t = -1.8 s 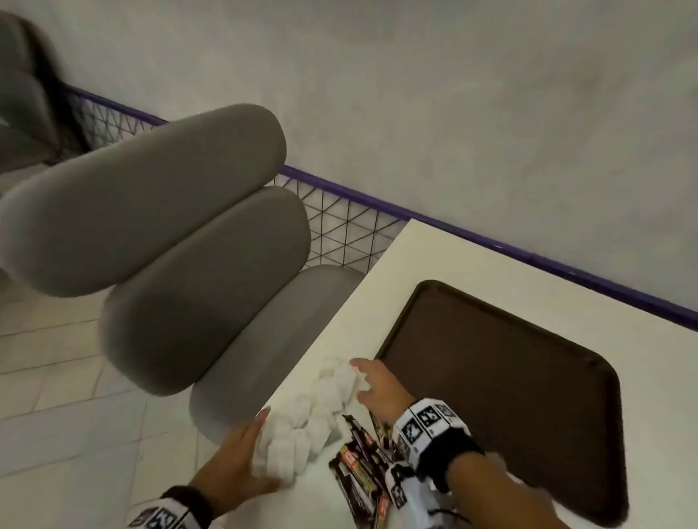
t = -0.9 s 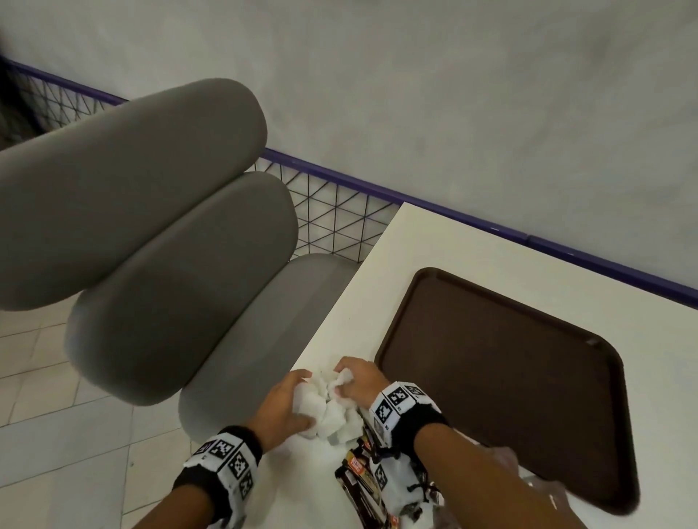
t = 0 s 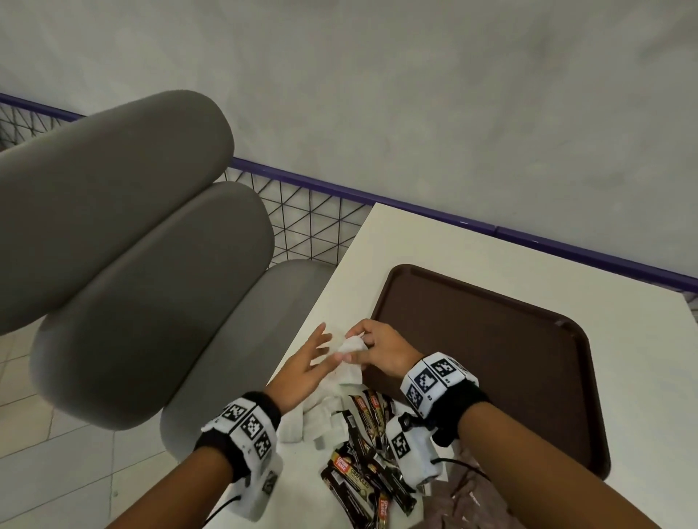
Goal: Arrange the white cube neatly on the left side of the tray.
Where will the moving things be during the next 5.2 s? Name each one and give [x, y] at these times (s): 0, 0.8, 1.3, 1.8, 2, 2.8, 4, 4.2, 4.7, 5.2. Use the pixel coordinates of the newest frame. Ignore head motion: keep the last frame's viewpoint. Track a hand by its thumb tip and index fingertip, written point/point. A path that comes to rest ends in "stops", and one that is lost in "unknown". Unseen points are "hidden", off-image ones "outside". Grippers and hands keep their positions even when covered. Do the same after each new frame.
bunch of white packets: [338, 365] [352, 307] [340, 293] [335, 298] [343, 302] [361, 299] hidden hidden hidden hidden
white square packet: hidden [370, 311] [411, 276] [403, 276] stops
white square packet: hidden hidden hidden hidden hidden [378, 300] [400, 278] [403, 271] stops
white square packet: hidden hidden hidden hidden hidden hidden [374, 225] [381, 229] [392, 233] [401, 235]
left hand: [343, 347]/[329, 322] [356, 306]/[362, 304] [345, 298]/[347, 291] [339, 305]/[338, 295] [347, 307]/[350, 301] [370, 304]/[363, 300] [350, 291]/[354, 290] [357, 287]/[353, 283] [363, 288]/[362, 282] [370, 293]/[371, 289]
right hand: [341, 358]/[346, 340] [376, 310]/[382, 308] [416, 282]/[420, 276] [409, 284]/[411, 277] [414, 281]/[421, 274] [383, 310]/[383, 299] [401, 290]/[398, 283] [380, 290]/[382, 286] [375, 284]/[378, 282] [391, 300]/[399, 295]

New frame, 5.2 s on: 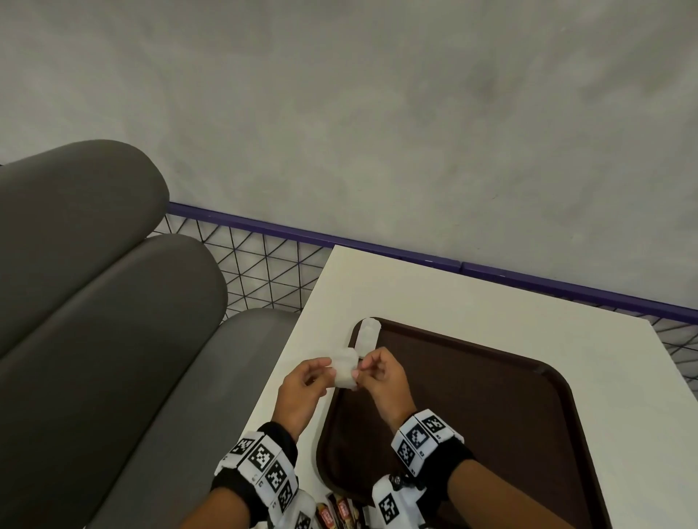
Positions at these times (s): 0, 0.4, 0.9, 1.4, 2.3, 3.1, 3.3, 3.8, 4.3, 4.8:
bunch of white packets: hidden hidden hidden outside outside [274, 504] [274, 495] [271, 473] [274, 477] [272, 461]
white square packet: [344, 369] [362, 355] [359, 357] [352, 393] stops
left hand: [331, 369]/[331, 363] [300, 372]/[302, 362] [293, 387]/[297, 377] outside/[242, 518] outside [270, 458]/[286, 457] [290, 465]/[298, 455] [280, 469]/[290, 450] [286, 467]/[295, 447] [288, 449]/[296, 430]
right hand: [355, 374]/[363, 370] [376, 361]/[367, 352] [372, 362]/[370, 349] [303, 514]/[288, 495] outside/[284, 524] [284, 493]/[278, 477] [284, 475]/[280, 457] [291, 449]/[304, 428] [303, 441]/[307, 442] [314, 434]/[315, 416]

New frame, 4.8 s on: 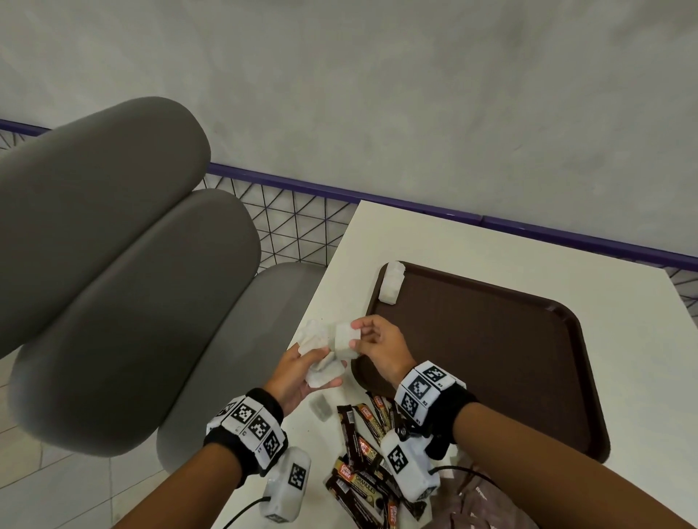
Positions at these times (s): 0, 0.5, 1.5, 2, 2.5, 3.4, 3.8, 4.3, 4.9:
bunch of white packets: [320, 354] [306, 343] [310, 338] [323, 339] [323, 339] [308, 331] [308, 337] [317, 332] [323, 332]
white square packet: [347, 340] [392, 304] [384, 300] [385, 302] hidden hidden hidden hidden hidden
white square packet: hidden hidden hidden hidden [345, 330] [382, 313] [382, 313] hidden hidden
left hand: [330, 349]/[335, 338] [312, 341]/[319, 332] [319, 337]/[323, 328] [339, 335]/[335, 329] [339, 337]/[338, 330] [322, 341]/[321, 332] [319, 339]/[320, 333] [333, 335]/[329, 328] [337, 331]/[334, 325]
right hand: [351, 341]/[352, 327] [399, 310]/[399, 297] [386, 306]/[388, 285] [335, 330]/[337, 324] [351, 330]/[350, 322] [392, 320]/[388, 306] [393, 320]/[388, 306] [335, 332]/[331, 323] [357, 330]/[350, 320]

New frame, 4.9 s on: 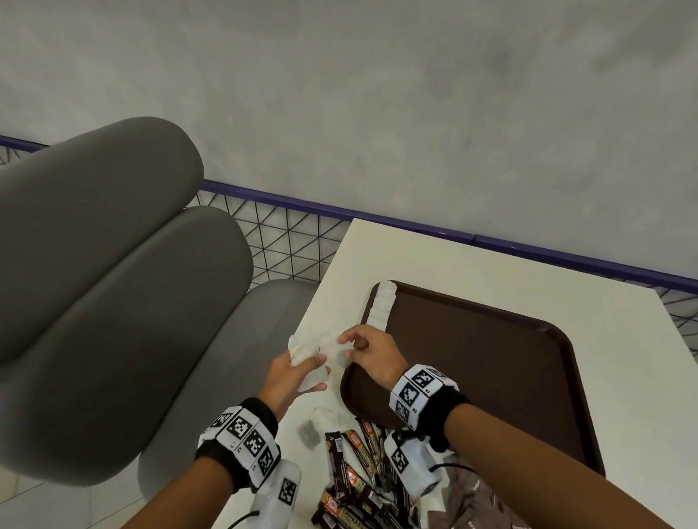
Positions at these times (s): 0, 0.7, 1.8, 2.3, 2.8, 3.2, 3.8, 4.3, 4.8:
bunch of white packets: [311, 357] [298, 362] [311, 362] [317, 364] [324, 368] [309, 374] [304, 376] [307, 368] [317, 364]
white square packet: [339, 351] [371, 343] hidden hidden hidden hidden hidden hidden hidden
white square packet: hidden hidden hidden [327, 339] [334, 342] [376, 343] [366, 353] stops
left hand: [326, 355]/[323, 348] [302, 352]/[313, 350] [314, 351]/[320, 347] [321, 352]/[327, 352] [327, 353]/[335, 351] [311, 354]/[318, 353] [306, 354]/[311, 354] [313, 369]/[318, 357] [323, 365]/[327, 350]
right hand: [347, 354]/[339, 343] [385, 353]/[376, 338] [322, 344]/[326, 340] [331, 340]/[341, 333] [339, 348]/[334, 329] [389, 346]/[381, 330] [387, 356]/[376, 345] [380, 358]/[369, 346] [326, 344]/[323, 339]

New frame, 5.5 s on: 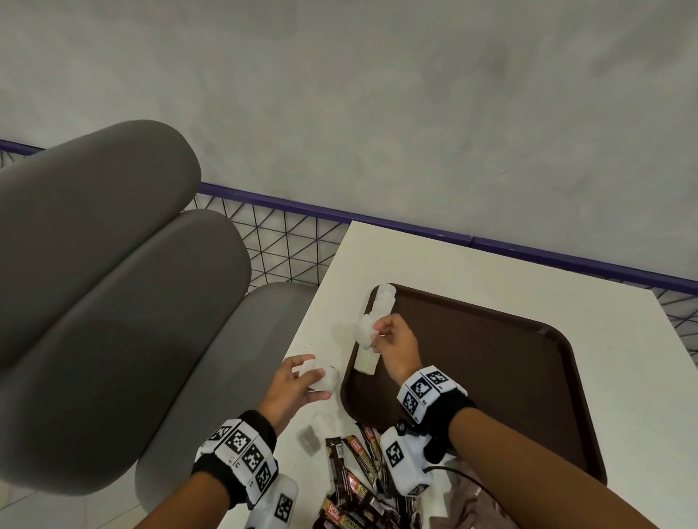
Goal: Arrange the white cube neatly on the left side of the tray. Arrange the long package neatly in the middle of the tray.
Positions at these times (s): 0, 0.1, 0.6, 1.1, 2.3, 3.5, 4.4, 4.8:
white square packet: [366, 330] [376, 333] [363, 366] [363, 373] hidden hidden hidden hidden
white square packet: [309, 440] [309, 440] [309, 440] [309, 440] [309, 440] hidden [367, 383] [361, 396]
left hand: [322, 371]/[316, 357] [314, 377]/[312, 362] [307, 363]/[312, 362] [307, 362]/[314, 361] [340, 370]/[340, 362] [315, 422]/[314, 417] [352, 376]/[352, 367] [316, 396]/[322, 392]
right hand: [374, 337]/[375, 331] [385, 339]/[382, 334] [374, 374]/[367, 360] [381, 374]/[366, 370] [380, 373]/[373, 361] [324, 419]/[327, 401] [378, 384]/[372, 374] [375, 399]/[364, 390]

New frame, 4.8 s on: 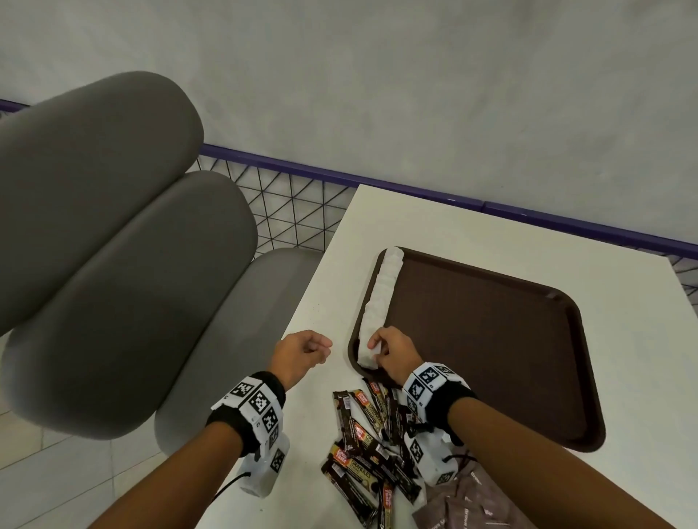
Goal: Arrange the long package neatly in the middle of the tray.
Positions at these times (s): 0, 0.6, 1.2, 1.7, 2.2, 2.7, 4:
bunch of long dark sachets: [371, 447] [371, 447] [361, 454] [357, 453] [351, 462] [343, 466] [357, 383]
left hand: [324, 352]/[330, 348] [325, 430]/[331, 417] [330, 466]/[336, 431] [321, 425]/[347, 378] [329, 436]/[350, 408] [327, 498]/[311, 460] [325, 432]/[311, 430]
right hand: [382, 356]/[372, 348] [432, 396]/[420, 397] [383, 417]/[375, 403] [370, 526]/[374, 412] [348, 476]/[376, 392] [339, 463]/[349, 400] [360, 424]/[360, 391]

